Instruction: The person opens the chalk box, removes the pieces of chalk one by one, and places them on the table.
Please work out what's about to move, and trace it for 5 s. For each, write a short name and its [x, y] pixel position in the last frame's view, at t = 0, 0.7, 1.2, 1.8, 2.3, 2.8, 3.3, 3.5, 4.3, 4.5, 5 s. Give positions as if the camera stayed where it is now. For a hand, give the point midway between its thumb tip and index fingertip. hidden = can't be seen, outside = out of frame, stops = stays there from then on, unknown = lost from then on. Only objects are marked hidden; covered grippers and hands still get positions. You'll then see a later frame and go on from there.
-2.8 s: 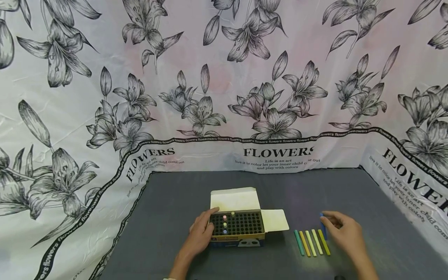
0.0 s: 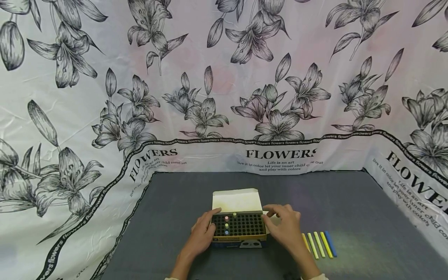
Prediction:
pale green chalk stick: [234, 215] [234, 215] [234, 215] [234, 215] [234, 215] [236, 212] [238, 210] [241, 210] [273, 212] [285, 212] [314, 220]
right hand: [265, 212] [242, 215] [238, 215] [238, 215] [238, 214] [239, 211] [241, 205] [244, 204] [278, 202] [289, 202] [317, 209]

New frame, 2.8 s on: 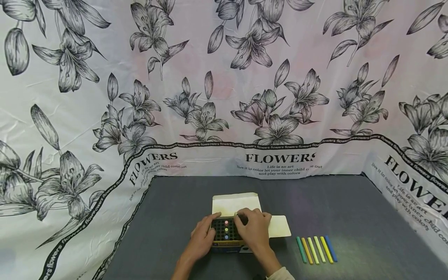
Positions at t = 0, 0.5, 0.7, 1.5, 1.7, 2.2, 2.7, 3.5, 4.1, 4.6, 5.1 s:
pale green chalk stick: [236, 215] [238, 214] [241, 213] [273, 216] [285, 216] [314, 224] [335, 242] [337, 248] stops
right hand: [239, 214] [241, 209] [244, 207] [278, 205] [289, 206] [316, 213] [334, 228] [334, 238] [330, 226] [302, 218] [270, 216]

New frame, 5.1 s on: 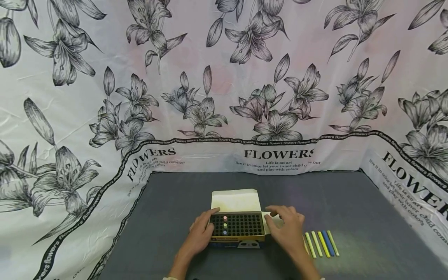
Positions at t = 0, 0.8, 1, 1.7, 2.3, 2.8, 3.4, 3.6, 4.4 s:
pale yellowish-white chalk stick: [225, 226] [225, 226] [225, 226] [225, 225] [226, 223] [227, 221] [230, 218] [235, 217] [256, 218]
right hand: [268, 212] [236, 221] [232, 222] [228, 224] [228, 221] [230, 217] [234, 213] [239, 212] [260, 207]

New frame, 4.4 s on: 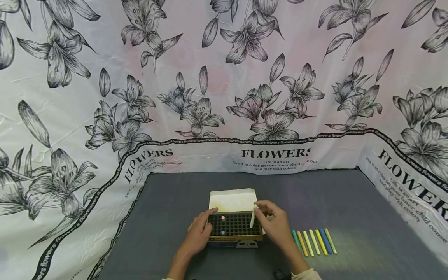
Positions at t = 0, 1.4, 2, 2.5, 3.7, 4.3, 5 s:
pale yellowish-white chalk stick: [253, 217] [311, 219] [333, 231] [336, 240] hidden [335, 240] [335, 240]
right hand: [257, 206] [313, 207] [330, 218] [331, 228] [313, 209] [287, 211] [264, 215]

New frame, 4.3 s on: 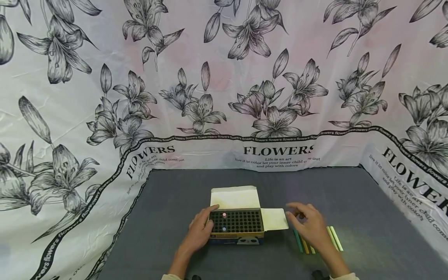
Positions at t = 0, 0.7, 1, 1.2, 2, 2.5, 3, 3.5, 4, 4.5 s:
right hand: [289, 209] [265, 212] [255, 214] [247, 217] [234, 216] [229, 213] [227, 215] [227, 213] [227, 210] [228, 207]

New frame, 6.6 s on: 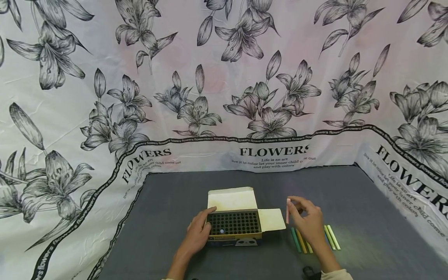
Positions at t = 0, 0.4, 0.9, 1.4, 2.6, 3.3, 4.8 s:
pink chalk stick: [288, 211] [308, 216] [327, 222] [339, 232] [338, 237] stops
right hand: [291, 200] [309, 204] [327, 209] [336, 217] [333, 217] [305, 211] [236, 217]

